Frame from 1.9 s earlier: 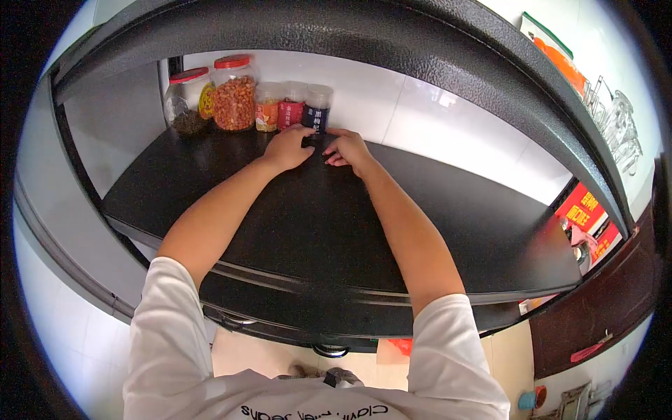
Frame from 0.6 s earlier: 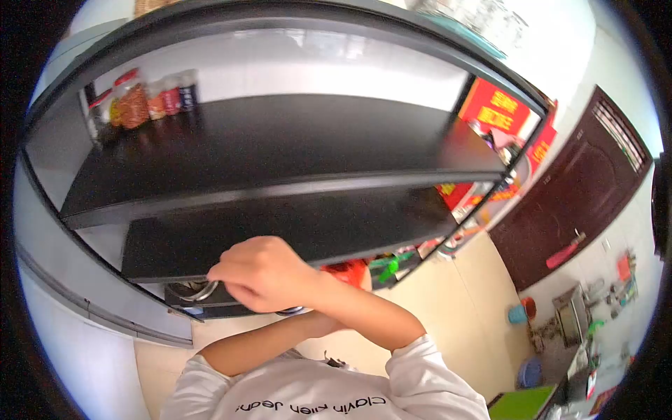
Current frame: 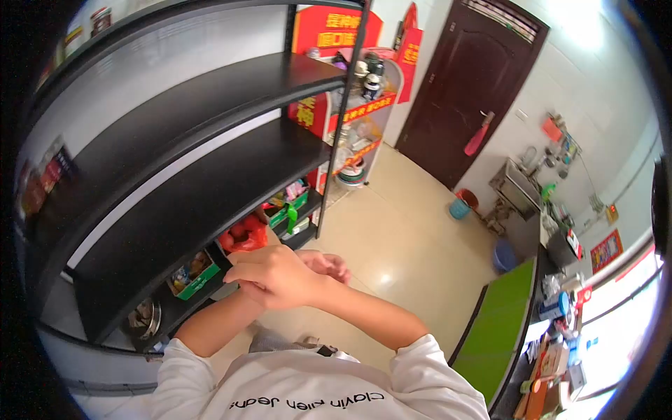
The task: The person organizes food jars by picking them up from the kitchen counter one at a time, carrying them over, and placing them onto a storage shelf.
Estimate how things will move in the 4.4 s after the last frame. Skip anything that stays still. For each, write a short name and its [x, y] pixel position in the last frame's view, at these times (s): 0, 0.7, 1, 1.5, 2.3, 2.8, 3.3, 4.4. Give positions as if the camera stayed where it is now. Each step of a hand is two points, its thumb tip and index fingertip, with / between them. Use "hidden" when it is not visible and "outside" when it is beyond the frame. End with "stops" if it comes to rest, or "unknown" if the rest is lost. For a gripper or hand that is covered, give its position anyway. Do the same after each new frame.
left hand: [327, 267]/[345, 273] [399, 321]/[401, 318] [409, 325]/[410, 322] [424, 291]/[425, 288] [464, 286]/[464, 286] [514, 295]/[513, 295] [543, 287]/[543, 287] [559, 303]/[560, 303]
right hand: [247, 283]/[235, 280] [320, 263]/[321, 262] [361, 233]/[353, 237] [397, 187]/[391, 192] [482, 196]/[478, 200] [530, 265]/[528, 268] [547, 285]/[543, 289] [557, 310]/[558, 312]

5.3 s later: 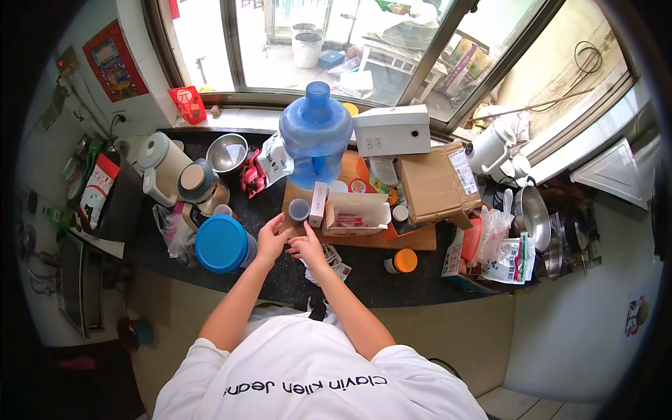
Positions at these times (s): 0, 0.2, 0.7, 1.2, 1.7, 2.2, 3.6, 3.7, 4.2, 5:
clear jar with black label: [299, 211] [298, 212] [294, 215] [291, 232] [253, 291] [262, 353] outside outside outside outside
left hand: [291, 230]/[283, 214] [298, 224]/[287, 203] [299, 222]/[289, 204] [282, 233]/[282, 218] [226, 282]/[250, 285] [242, 357]/[264, 359] outside outside outside outside
right hand: [294, 244]/[306, 223] [293, 239]/[306, 219] [292, 234]/[301, 215] [316, 235]/[311, 229] [263, 314]/[245, 311] [265, 377]/[250, 363] outside outside outside outside

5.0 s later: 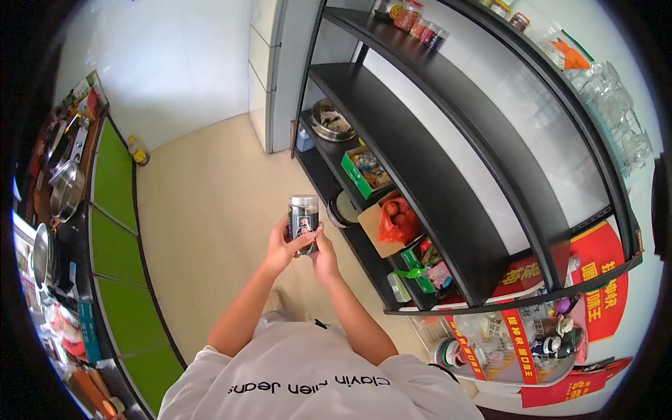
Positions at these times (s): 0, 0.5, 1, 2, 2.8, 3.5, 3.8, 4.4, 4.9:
clear jar with black label: [304, 224] [286, 171] [309, 125] [337, 60] [389, 33] [418, 32] [429, 40] [441, 48] [442, 44]
left hand: [313, 235]/[306, 223] [293, 186]/[289, 174] [315, 136]/[307, 126] [373, 136]/[380, 154] [368, 27]/[380, 37] [406, 39]/[413, 36] [417, 46]/[422, 41] [435, 46]/[432, 46] [435, 53]/[441, 49]
right hand: [322, 227]/[302, 229] [303, 183]/[287, 182] [322, 135]/[310, 136] [346, 71]/[326, 68] [391, 40]/[385, 42] [418, 37]/[427, 43] [430, 51]/[438, 51] [447, 55]/[451, 57] [441, 61]/[446, 56]

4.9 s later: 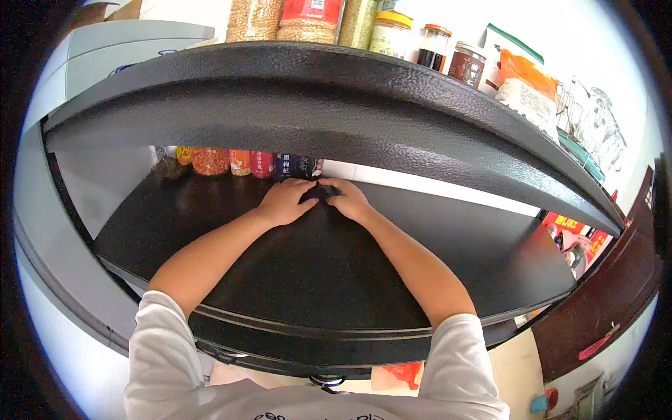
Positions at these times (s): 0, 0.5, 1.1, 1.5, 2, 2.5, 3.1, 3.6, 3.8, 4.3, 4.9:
left hand: [315, 202]/[314, 181] [309, 196]/[306, 182] [309, 197]/[313, 180] [304, 193]/[304, 180] [310, 195]/[307, 165] [301, 196]/[303, 168] [296, 224]/[294, 219] [346, 348]/[349, 337] outside outside unknown
right hand: [327, 200]/[322, 180] [323, 201]/[318, 181] [326, 201]/[321, 178] [324, 202]/[316, 185] [322, 199]/[320, 173] [314, 204]/[314, 180] [306, 228]/[313, 219] [359, 360]/[358, 349] outside outside unknown

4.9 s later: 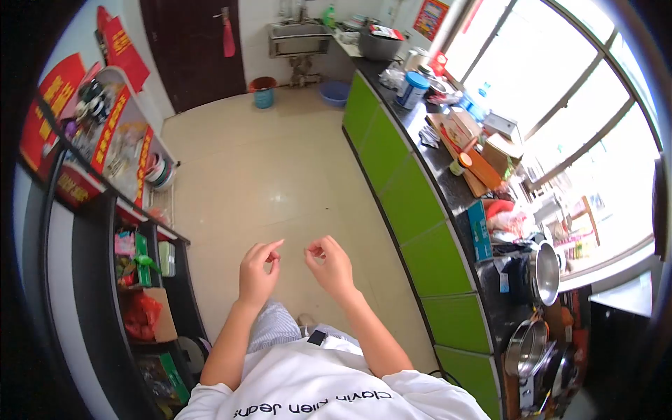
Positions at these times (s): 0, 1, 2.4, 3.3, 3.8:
left hand: [276, 260]/[282, 242] [301, 205]/[306, 213] [357, 101]/[353, 106] [359, 66]/[361, 67] [387, 61]/[389, 60]
right hand: [308, 253]/[313, 250] [282, 190]/[283, 191] [346, 109]/[346, 112] [375, 71]/[378, 73] [394, 57]/[398, 59]

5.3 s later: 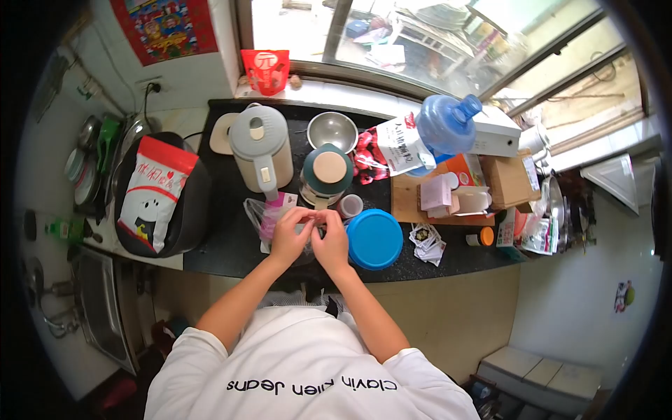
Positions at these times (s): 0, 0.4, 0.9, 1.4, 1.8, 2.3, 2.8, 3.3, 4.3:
clear jar with red label: [350, 206] [350, 206] [354, 204] [386, 186] [398, 201] [407, 254] [466, 335] [482, 382] [511, 382]
left hand: [312, 221]/[314, 213] [355, 207]/[352, 201] [345, 198]/[345, 202] [373, 191]/[371, 182] [374, 220]/[386, 194] [390, 271]/[412, 240] [461, 326]/[467, 317] [483, 370]/[485, 371] [516, 376]/[510, 380]
right hand: [314, 225]/[318, 216] [376, 195]/[378, 189] [359, 194]/[356, 201] [387, 199]/[390, 172] [392, 210]/[411, 186] [421, 266]/[432, 243] [466, 354]/[475, 334] [469, 397]/[492, 379] [506, 389]/[512, 386]

